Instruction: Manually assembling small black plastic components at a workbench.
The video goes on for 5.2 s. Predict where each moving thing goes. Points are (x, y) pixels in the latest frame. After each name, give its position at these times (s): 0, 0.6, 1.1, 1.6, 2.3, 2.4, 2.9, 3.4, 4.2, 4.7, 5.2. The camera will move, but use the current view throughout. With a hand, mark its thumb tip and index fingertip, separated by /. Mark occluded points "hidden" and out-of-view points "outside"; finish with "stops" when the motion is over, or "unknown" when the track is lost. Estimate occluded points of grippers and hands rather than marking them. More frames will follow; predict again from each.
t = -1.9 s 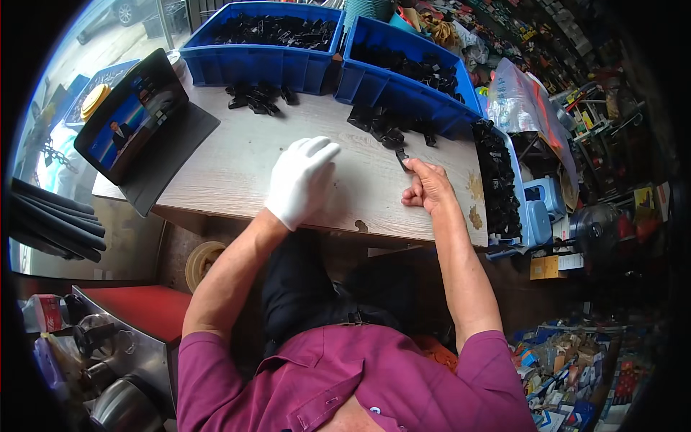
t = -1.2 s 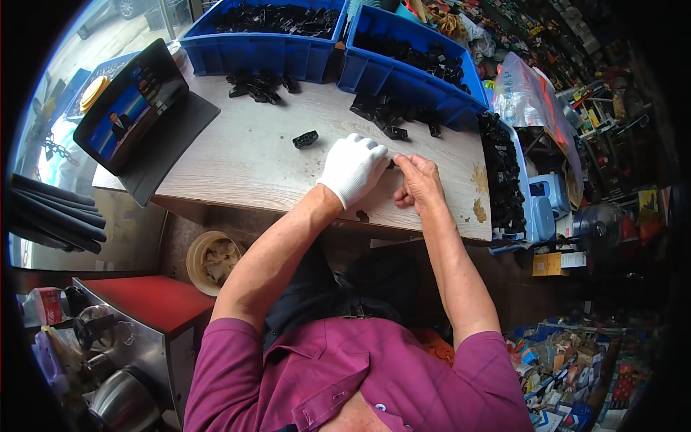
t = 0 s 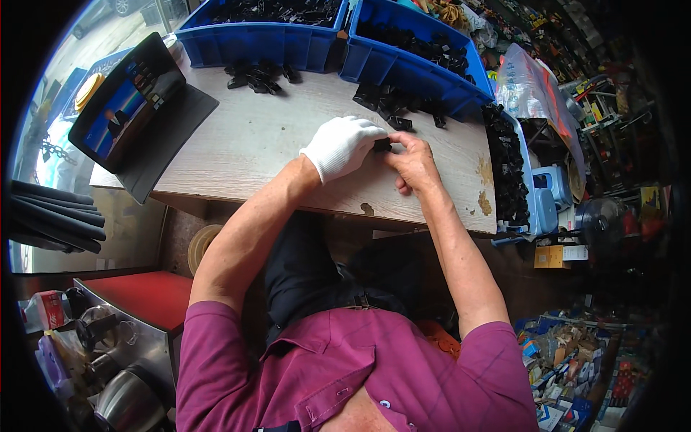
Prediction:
black plastic housing: (384, 148) (398, 153) (389, 148) (389, 147) (434, 138) (480, 126) hidden hidden hidden hidden hidden
black plastic insert: (380, 143) (396, 152) (388, 147) (388, 146) (433, 137) (479, 125) hidden hidden hidden hidden hidden
black plastic insert: hidden hidden hidden hidden (292, 114) (307, 119) (335, 126) (326, 119) (376, 143) (376, 148) (379, 153)
black plastic housing: (439, 120) (439, 120) (439, 120) (439, 120) (439, 120) (439, 120) (439, 120) (439, 127) (383, 145) (377, 148) (380, 154)
left hand: (370, 141)/(383, 134) (377, 161)/(388, 146) (305, 96)/(314, 80) (260, 97)/(262, 88) (282, 119)/(286, 113) (297, 123)/(302, 115) (325, 130)/(329, 124) (318, 123)/(321, 112) (368, 142)/(376, 134) (358, 154)/(371, 145) (359, 164)/(369, 152)
right hand: (384, 155)/(383, 142) (390, 161)/(386, 147) (385, 155)/(394, 151) (385, 153)/(393, 152) (434, 143)/(438, 144) (479, 128)/(481, 131) (442, 117)/(444, 123) (436, 128)/(434, 132) (369, 154)/(371, 140) (373, 159)/(370, 142) (371, 162)/(369, 148)

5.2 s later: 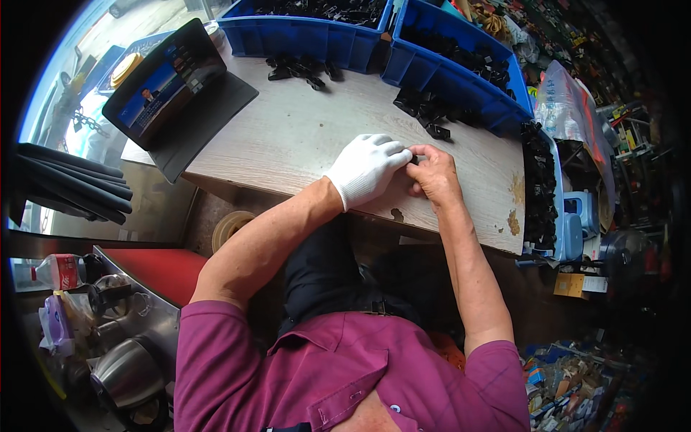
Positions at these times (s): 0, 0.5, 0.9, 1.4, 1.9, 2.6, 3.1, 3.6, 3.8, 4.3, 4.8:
black plastic insert: hidden hidden hidden hidden (343, 100) (350, 108) (355, 112) (360, 116) (361, 116) (359, 112) (359, 110)
black plastic housing: hidden (439, 133) (439, 133) (439, 133) (432, 129) (423, 132) (421, 131) (411, 132) (406, 132) (402, 137) (385, 137)
left hand: (393, 169)/(404, 158) (382, 152)/(391, 139) (320, 98)/(338, 80) (340, 109)/(348, 100) (335, 103)/(346, 91) (343, 109)/(346, 102) (343, 117)/(362, 106) (352, 115)/(361, 108) stops
right hand: (406, 167)/(404, 154) (415, 166)/(421, 163) (530, 158)/(533, 161) (440, 139)/(451, 130) (437, 135)/(444, 131) (428, 138)/(440, 138) (426, 141)/(434, 130) (417, 131)/(427, 138) (410, 126)/(422, 137) (398, 134)/(409, 142) (390, 141)/(394, 148)

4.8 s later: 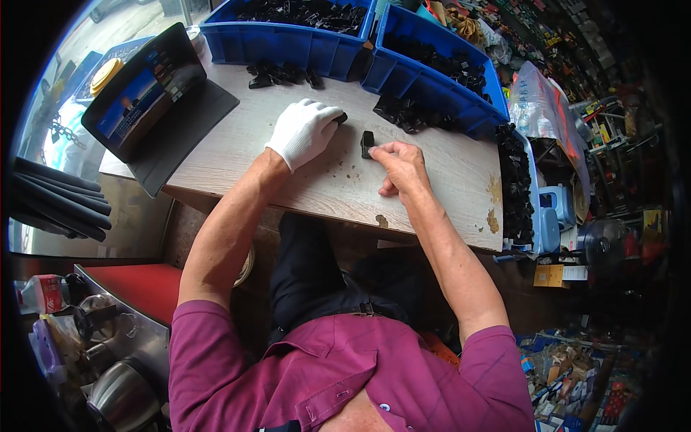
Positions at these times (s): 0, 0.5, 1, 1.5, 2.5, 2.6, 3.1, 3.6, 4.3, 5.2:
black plastic insert: (340, 118) (340, 118) (355, 135) (358, 141) (354, 142) (354, 141) (354, 141) (360, 145) (359, 145) hidden
left hand: (331, 121)/(338, 114) (333, 122)/(342, 110) (345, 135)/(354, 127) (347, 139)/(360, 133) (343, 138)/(355, 129) (341, 138)/(353, 130) (343, 140)/(356, 131) (347, 144)/(361, 136) (346, 157)/(360, 135) unknown
right hand: (372, 148)/(375, 154) (364, 153)/(372, 133) (362, 153)/(363, 141) (361, 154)/(364, 144) (357, 156)/(362, 145) (357, 155)/(362, 145) (358, 155)/(362, 143) (361, 155)/(361, 142) (355, 154)/(359, 147) (507, 153)/(505, 158)

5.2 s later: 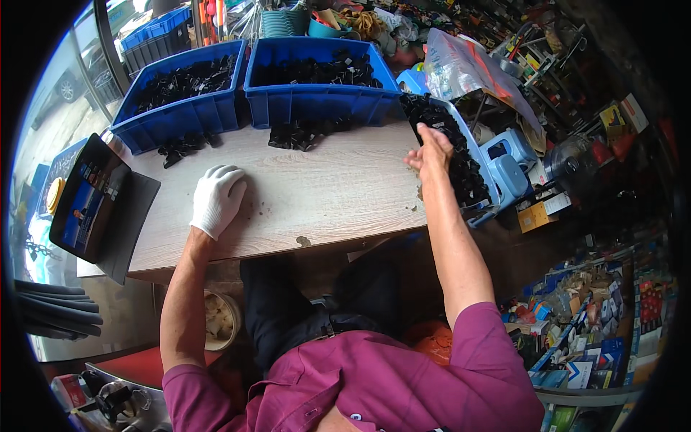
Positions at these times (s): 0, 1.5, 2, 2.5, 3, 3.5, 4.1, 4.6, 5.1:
black plastic insert: hidden hidden (228, 171) (234, 169) (241, 172) (306, 172) (305, 176) (346, 148) hidden
black plastic housing: hidden hidden (312, 143) (313, 151) (308, 159) (309, 172) (307, 177) (348, 149) hidden
right hand: (418, 124)/(420, 129) (363, 160)/(367, 160) (312, 147)/(314, 135) (312, 159)/(315, 152) (308, 169)/(314, 160) (298, 179)/(300, 173) (304, 186)/(300, 176) (348, 152)/(355, 153) (365, 123)/(370, 128)

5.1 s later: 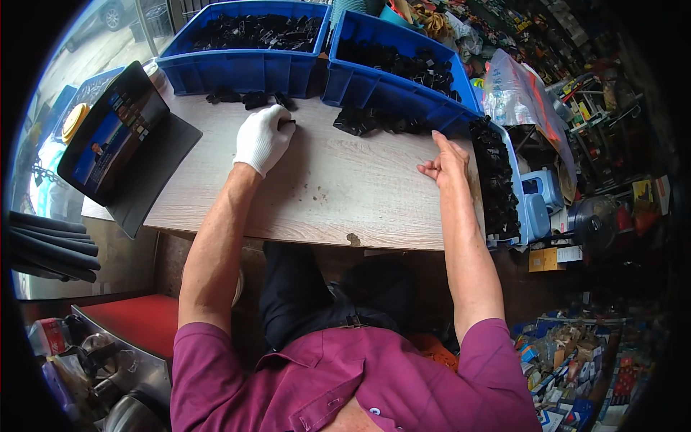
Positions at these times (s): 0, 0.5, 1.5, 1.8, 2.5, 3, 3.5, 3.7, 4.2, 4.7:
black plastic insert: (286, 123) (313, 132) (375, 161) (378, 161) (386, 167) (392, 158) hidden hidden hidden hidden
black plastic housing: hidden hidden (381, 163) (382, 163) (388, 168) (394, 160) hidden hidden hidden hidden
black plastic insert: hidden (283, 102) (283, 102) (283, 102) (283, 102) (286, 109) (289, 117) (308, 123) (313, 128) (318, 134)
black plastic housing: hidden hidden hidden hidden hidden hidden (411, 129) (411, 129) (410, 134) (401, 145)
left hand: (289, 122)/(288, 121) (305, 137)/(311, 122) (363, 158)/(373, 149) (368, 158)/(379, 150) (369, 172)/(379, 163) (299, 104)/(292, 98) (295, 131)/(291, 127) (300, 131)/(301, 127) (304, 131)/(307, 126) (310, 135)/(316, 127)
right hand: (432, 131)/(433, 137) (410, 119)/(412, 124) (379, 171)/(379, 160) (380, 170)/(380, 160) (380, 174)/(377, 162) (396, 165)/(399, 162) (460, 150)/(466, 148) (425, 141)/(433, 133) (413, 135)/(414, 138) (401, 152)/(408, 150)

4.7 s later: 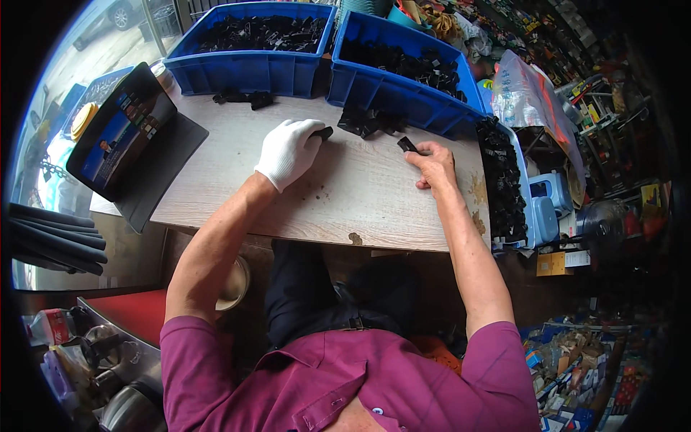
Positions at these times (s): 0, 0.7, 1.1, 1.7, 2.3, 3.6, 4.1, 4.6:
black plastic insert: (323, 134) (387, 169) (394, 170) (385, 165) (389, 157) hidden hidden hidden
black plastic housing: (407, 146) (391, 170) (398, 171) (387, 166) (391, 158) hidden hidden hidden
black plastic insert: (261, 100) (261, 100) (261, 100) (261, 100) (285, 114) (292, 111) (345, 132) (387, 165)
black plastic housing: hidden hidden hidden hidden hidden (418, 129) (394, 162) (392, 167)
left hand: (315, 135)/(321, 126) (375, 166)/(391, 160) (380, 171)/(391, 166) (345, 142)/(358, 125) (277, 111)/(280, 106) (286, 115)/(292, 106) (338, 138)/(348, 124) (377, 163)/(390, 157)
right hand: (406, 152)/(414, 150) (385, 174)/(386, 166) (388, 177)/(387, 168) (387, 175)/(393, 169) (391, 167)/(397, 165) (408, 125)/(416, 125) (397, 169)/(402, 163) (392, 174)/(392, 164)

